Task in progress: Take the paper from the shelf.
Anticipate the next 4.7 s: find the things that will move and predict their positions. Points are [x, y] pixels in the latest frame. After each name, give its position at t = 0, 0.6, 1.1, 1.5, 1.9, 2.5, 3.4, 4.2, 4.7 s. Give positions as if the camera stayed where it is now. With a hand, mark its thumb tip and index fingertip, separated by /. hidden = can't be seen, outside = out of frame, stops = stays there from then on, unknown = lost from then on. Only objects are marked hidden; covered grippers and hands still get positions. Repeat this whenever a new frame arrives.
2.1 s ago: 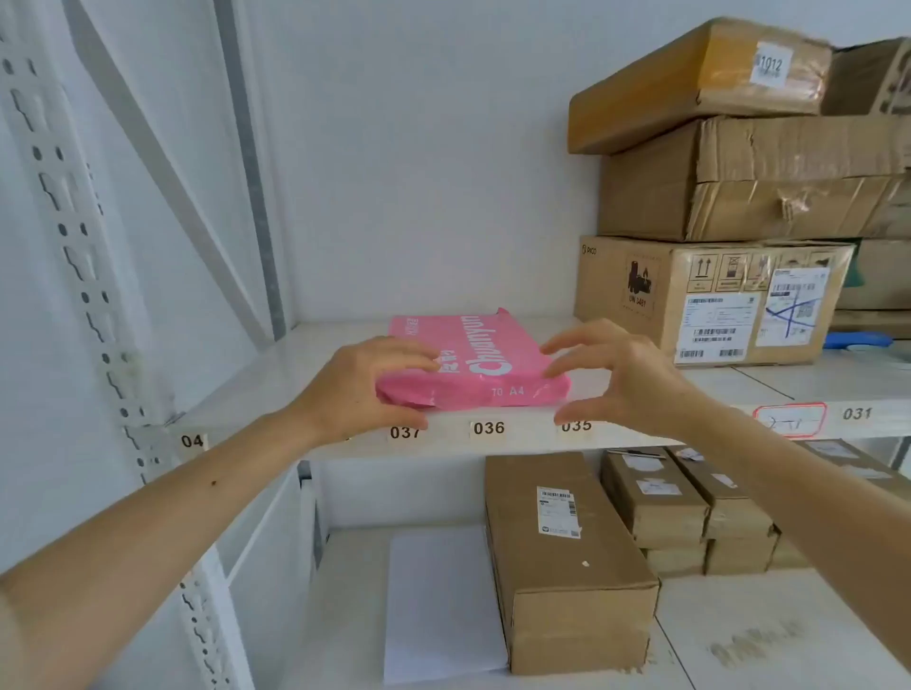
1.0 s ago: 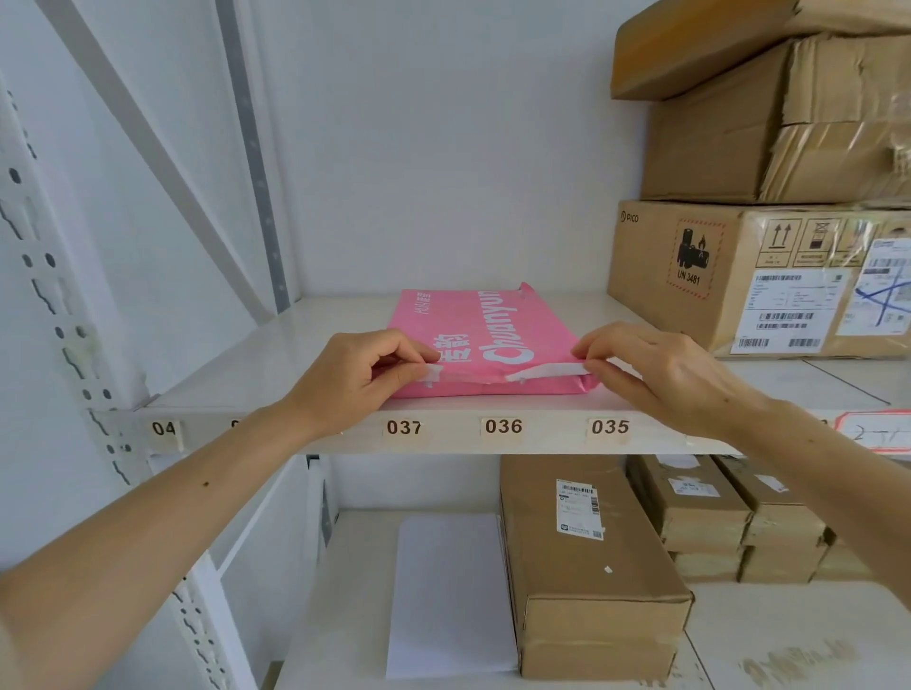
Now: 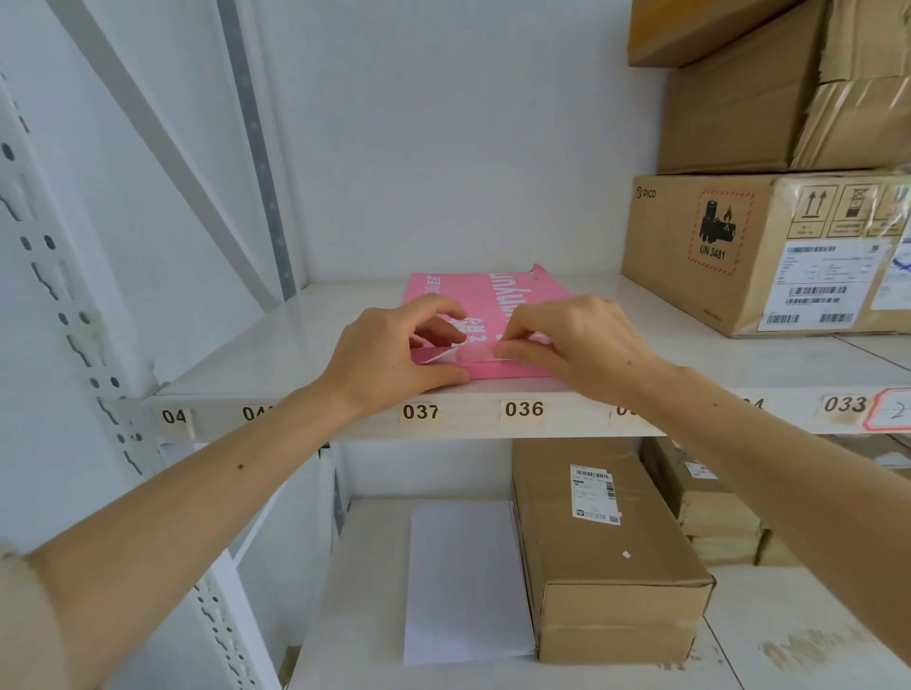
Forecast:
thin stack of white paper: hidden hidden hidden hidden hidden [488, 346] [478, 340] [469, 370] [489, 400]
left hand: [477, 379]/[464, 325] [475, 375]/[457, 310] [493, 362]/[465, 305] [483, 345]/[472, 296] [447, 334]/[488, 322] [473, 390]/[483, 307] [477, 389]/[486, 298] [469, 404]/[483, 350] [414, 375]/[413, 348]
right hand: [494, 339]/[508, 340] [499, 321]/[516, 330] [531, 333]/[542, 333] [555, 309]/[550, 307] [536, 365]/[529, 358] [516, 366]/[520, 378] [517, 341]/[520, 350] [544, 361]/[547, 372] [554, 412]/[559, 421]

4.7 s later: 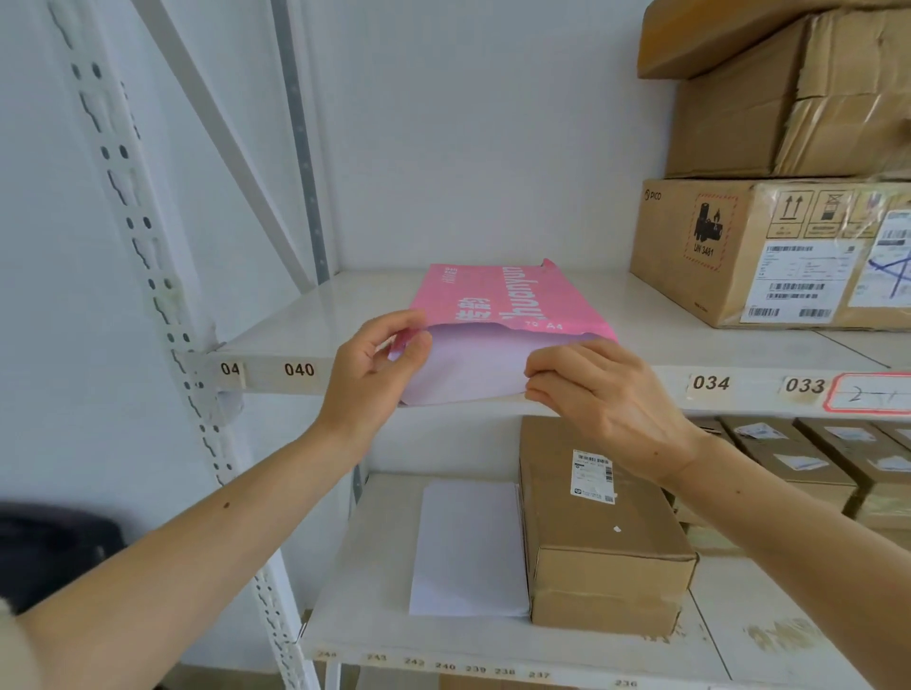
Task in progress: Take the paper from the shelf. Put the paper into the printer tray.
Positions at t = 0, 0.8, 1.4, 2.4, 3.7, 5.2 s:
thin stack of white paper: [484, 361] [495, 406] [514, 453] [611, 598] outside outside
left hand: [424, 340]/[425, 319] [423, 443]/[438, 421] [418, 498]/[432, 487] [530, 681]/[565, 675] outside outside
right hand: [536, 372]/[542, 382] [530, 489]/[554, 407] [595, 446]/[590, 456] [745, 620]/[758, 635] outside outside

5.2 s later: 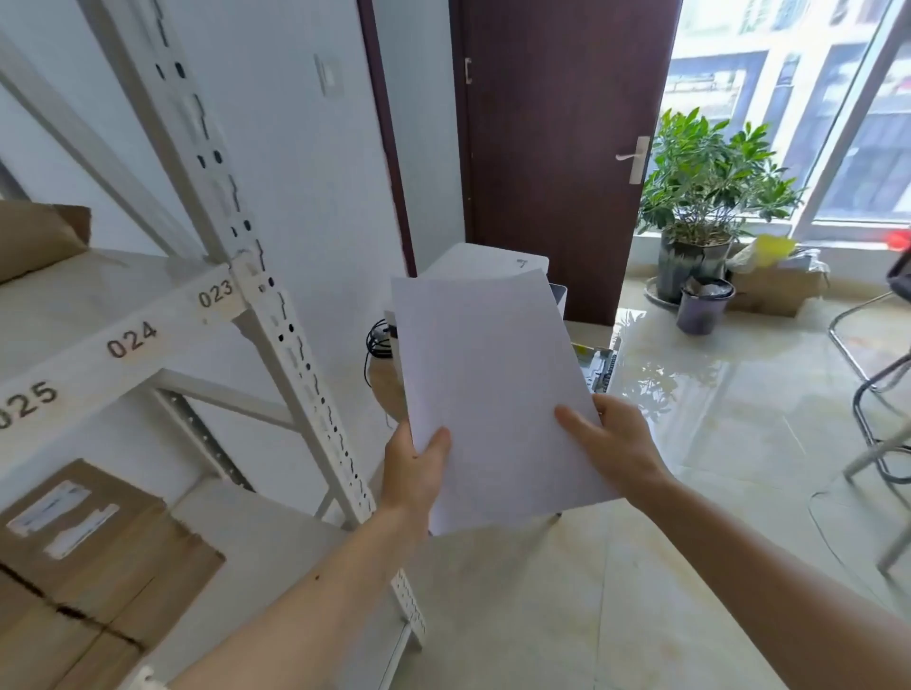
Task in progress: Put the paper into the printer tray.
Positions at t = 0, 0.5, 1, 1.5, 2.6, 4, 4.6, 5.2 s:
thin stack of white paper: [494, 398] [583, 324] [581, 286] [575, 279] [620, 348] [579, 369] [569, 371] [567, 370]
left hand: [443, 430]/[443, 411] [550, 342]/[545, 337] [563, 303]/[559, 291] [569, 292]/[561, 283] [633, 365]/[619, 363] [583, 394]/[575, 401] [585, 400]/[580, 403] [577, 404]/[574, 401]
right hand: [561, 409]/[565, 421] [635, 314]/[635, 328] [629, 276]/[629, 290] [613, 270]/[614, 278] [645, 326]/[654, 331] [594, 341]/[604, 346] [596, 349]/[592, 352] [599, 354]/[599, 351]

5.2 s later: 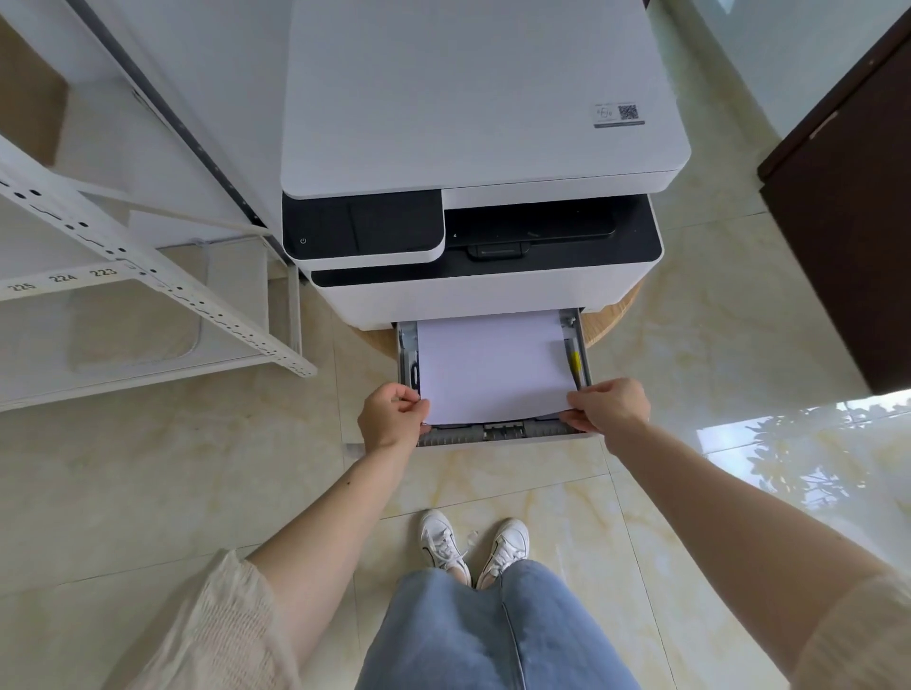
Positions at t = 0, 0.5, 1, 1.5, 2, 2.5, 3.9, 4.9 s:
left hand: [420, 407]/[417, 402] [424, 421]/[416, 410] [423, 423]/[424, 413] [425, 423]/[424, 411] [424, 422]/[422, 411] [422, 417]/[419, 410] [418, 379]/[413, 379] [430, 399]/[411, 376]
right hand: [573, 402]/[576, 400] [574, 400]/[576, 398] [578, 404]/[570, 404] [503, 424]/[512, 420] [510, 461]/[508, 446] [502, 453]/[505, 424] [573, 367]/[567, 371] [564, 376]/[574, 366]

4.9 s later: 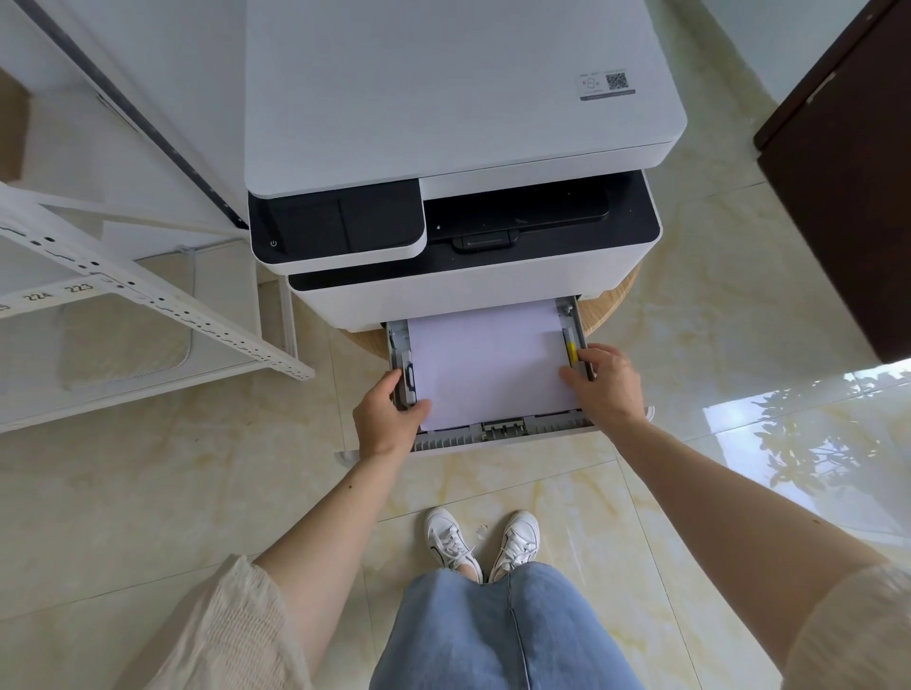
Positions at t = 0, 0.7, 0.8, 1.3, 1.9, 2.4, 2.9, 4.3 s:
printer paper tray: [491, 377] [492, 378] [493, 379] [494, 379] [486, 343] [483, 330] [482, 326] [471, 316]
left hand: [425, 400]/[404, 377] [435, 417]/[401, 388] [446, 431]/[403, 392] [441, 464]/[399, 393] [432, 385]/[365, 341] [415, 358]/[327, 315] [401, 344]/[337, 318] [386, 321]/[328, 312]
right hand: [564, 368]/[574, 356] [551, 433]/[578, 372] [551, 448]/[578, 373] [561, 441]/[580, 370] [547, 370]/[591, 309] [541, 344]/[619, 268] [553, 327]/[613, 273] [555, 301]/[616, 262]

